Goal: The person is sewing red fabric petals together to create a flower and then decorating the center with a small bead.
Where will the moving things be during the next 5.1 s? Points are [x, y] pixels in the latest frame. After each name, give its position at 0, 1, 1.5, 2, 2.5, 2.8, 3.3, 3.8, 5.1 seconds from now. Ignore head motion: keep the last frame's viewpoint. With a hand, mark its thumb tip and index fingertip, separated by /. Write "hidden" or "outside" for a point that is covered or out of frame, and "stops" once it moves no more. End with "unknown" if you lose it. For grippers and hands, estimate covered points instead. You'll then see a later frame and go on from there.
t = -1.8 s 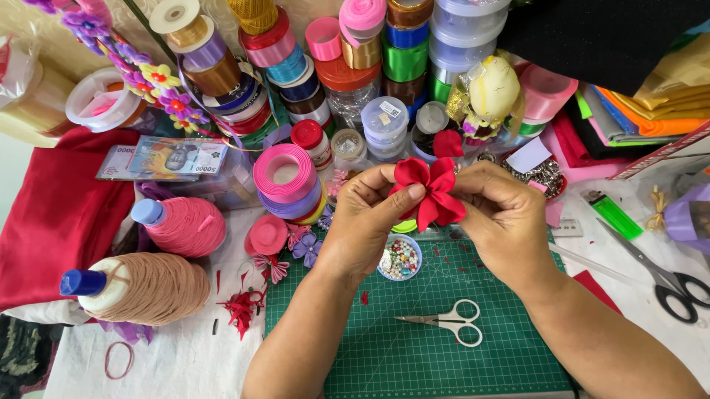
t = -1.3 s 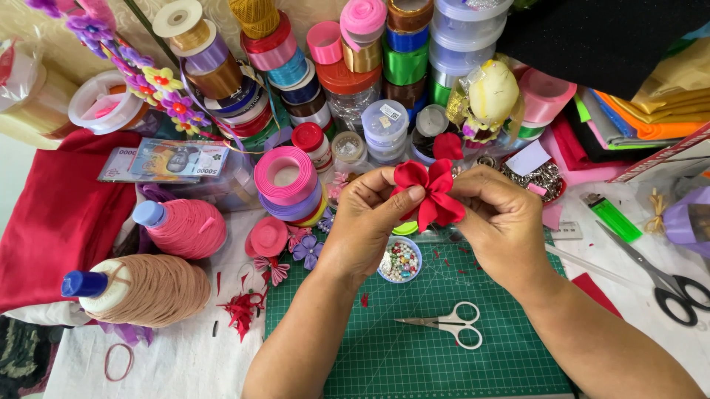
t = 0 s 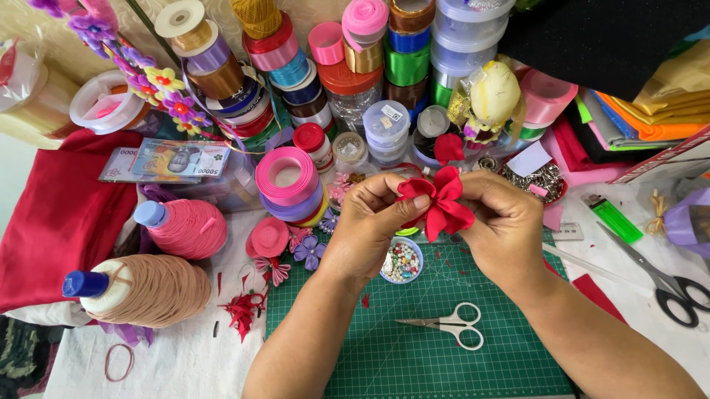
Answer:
red fabric flower: [435, 201] [348, 152] [330, 148] [353, 151] [362, 152] [360, 152] [371, 154] [384, 161] [435, 198]
left hand: [432, 196]/[421, 194] [341, 162]/[322, 144] [319, 155]/[304, 140] [343, 158]/[323, 137] [350, 158]/[331, 137] [350, 159]/[330, 137] [361, 160]/[341, 138] [373, 164]/[351, 145] [426, 196]/[412, 177]
right hand: [435, 199]/[436, 195] [454, 194]/[457, 186] [427, 263]/[424, 271] [425, 263]/[412, 269] [431, 263]/[418, 275] [432, 263]/[428, 272] [416, 262]/[413, 269] [390, 251]/[392, 249] [445, 196]/[454, 192]

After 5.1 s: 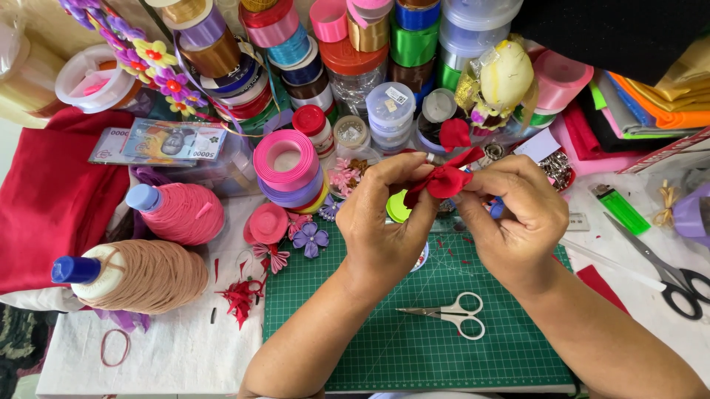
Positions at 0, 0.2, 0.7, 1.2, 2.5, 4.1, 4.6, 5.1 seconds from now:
red fabric flower: [443, 183] [444, 183] [447, 179] [448, 177] [445, 183] [413, 167] [415, 170] [456, 189]
small white bead: hidden hidden hidden hidden hidden hidden [421, 174] [462, 192]
left hand: [433, 180]/[420, 160] [433, 181]/[422, 162] [440, 184]/[421, 156] [440, 182]/[419, 152] [442, 185]/[415, 144] [411, 169]/[382, 127] [408, 171]/[403, 153] [445, 191]/[437, 171]
right hand: [453, 181]/[463, 177] [456, 180]/[464, 178] [457, 185]/[463, 173] [454, 181]/[461, 176] [475, 183]/[471, 180] unknown

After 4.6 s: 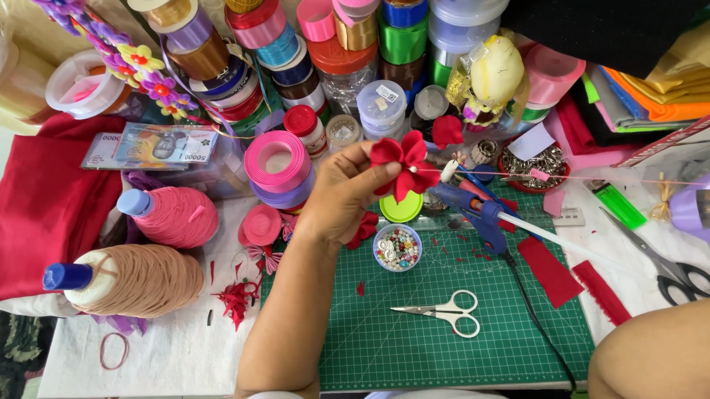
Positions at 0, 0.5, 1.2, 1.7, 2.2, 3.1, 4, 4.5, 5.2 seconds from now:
red fabric flower: [406, 166] [448, 184] [447, 190] [446, 191] [445, 190] [434, 190] [437, 172] [421, 162] [415, 154]
small white bead: [413, 170] [453, 187] [452, 195] [450, 194] [448, 193] [434, 191] [437, 174] [420, 162] [412, 159]
small white bead: hidden hidden hidden hidden hidden [441, 201] [443, 185] [423, 175] [419, 170]
left hand: [400, 167]/[394, 149] [437, 187]/[428, 167] [440, 198]/[428, 169] [439, 199]/[430, 171] [436, 194]/[431, 181] [429, 179]/[429, 173] [433, 194]/[426, 196] [410, 173]/[418, 149] [409, 173]/[410, 143]

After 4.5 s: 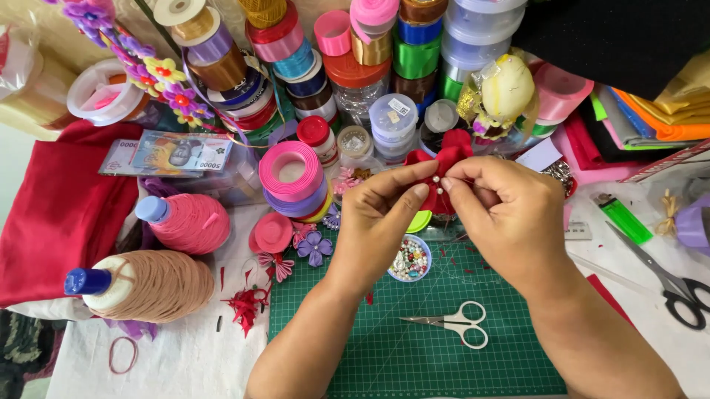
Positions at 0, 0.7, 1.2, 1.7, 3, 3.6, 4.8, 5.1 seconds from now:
small white bead: [436, 178] [428, 175] [437, 184] [432, 188] stops
sewing needle with thread: [442, 181] [438, 190] hidden hidden [439, 196] hidden hidden hidden
right hand: [449, 177]/[450, 183] [442, 195]/[443, 195] [451, 187]/[452, 193] [449, 191]/[451, 200] [451, 199]/[451, 201] [449, 191]/[453, 199] [441, 204]/[442, 203] [444, 198]/[441, 199]

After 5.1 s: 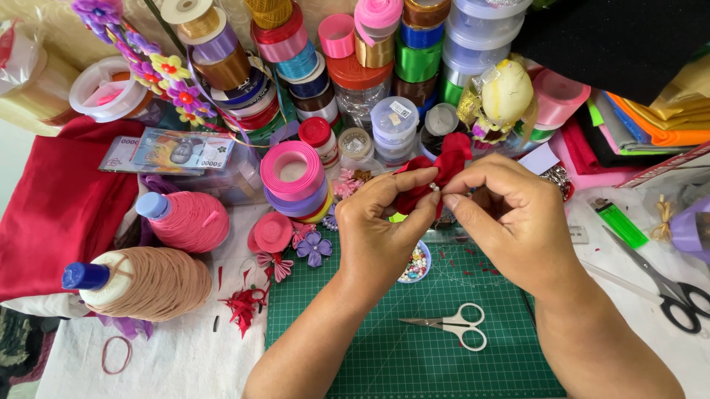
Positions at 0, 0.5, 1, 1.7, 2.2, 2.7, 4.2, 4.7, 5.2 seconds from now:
red fabric flower: [430, 182] [429, 181] [431, 183] [434, 178] [434, 199] [445, 206] [435, 180] stops
small white bead: [433, 185] [435, 188] [437, 186] [428, 182] [445, 193] [455, 204] [429, 185] [433, 187] [435, 189]
sewing needle with thread: hidden hidden [444, 187] [494, 194] [458, 188] [472, 176] [442, 190] stops
left hand: [432, 193]/[433, 171] [436, 195]/[437, 175] [437, 199]/[437, 173] [433, 190]/[429, 168] [449, 200]/[449, 179] [459, 210]/[465, 196] [434, 195]/[428, 171] [438, 197]/[433, 174] [438, 197]/[434, 175]
right hand: [448, 197]/[445, 198] [448, 192]/[445, 190] [447, 185]/[448, 189] [485, 197]/[472, 157] [474, 183]/[484, 132] [463, 187]/[489, 118] [460, 198]/[449, 186] [465, 197]/[451, 186] [468, 197]/[453, 188]

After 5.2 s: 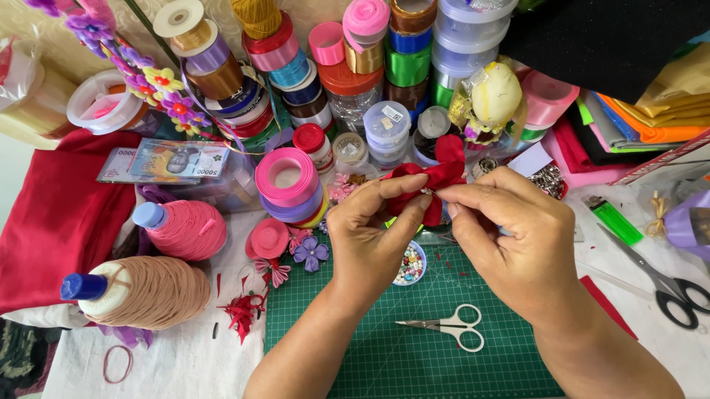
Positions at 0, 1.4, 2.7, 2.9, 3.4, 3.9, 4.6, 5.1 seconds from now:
red fabric flower: [425, 186] [430, 187] [437, 184] [438, 184] [440, 185] [437, 184] [439, 184] [419, 188]
left hand: [427, 198]/[422, 178] [428, 197]/[430, 180] [435, 198]/[439, 185] [437, 198]/[441, 186] [437, 199]/[443, 187] [434, 197]/[437, 186] [437, 198]/[443, 188] [419, 194]/[414, 175]
right hand: [455, 198]/[440, 189] [459, 195]/[442, 189] [462, 194]/[443, 194] [462, 195]/[445, 198] [454, 190]/[445, 206] [457, 192]/[441, 200] [453, 190]/[445, 205] [452, 191]/[448, 194]

